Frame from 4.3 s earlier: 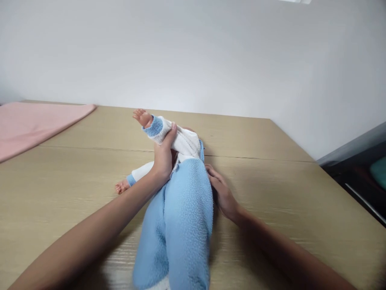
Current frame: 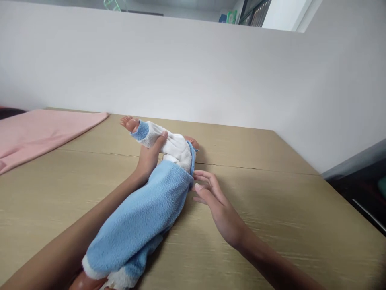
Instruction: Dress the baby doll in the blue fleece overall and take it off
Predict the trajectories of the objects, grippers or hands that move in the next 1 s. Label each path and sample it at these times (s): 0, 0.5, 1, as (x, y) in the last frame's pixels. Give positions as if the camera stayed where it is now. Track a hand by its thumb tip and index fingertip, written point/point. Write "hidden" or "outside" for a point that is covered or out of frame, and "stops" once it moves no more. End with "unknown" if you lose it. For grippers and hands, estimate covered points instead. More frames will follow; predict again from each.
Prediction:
baby doll in white top: (174, 157) (187, 163) (189, 168)
blue fleece overall: (148, 213) (160, 224) (173, 223)
left hand: (167, 132)/(165, 136) (190, 138)/(184, 142) (198, 143)/(197, 146)
right hand: (195, 183)/(193, 174) (195, 186)/(195, 175) (203, 169)/(204, 175)

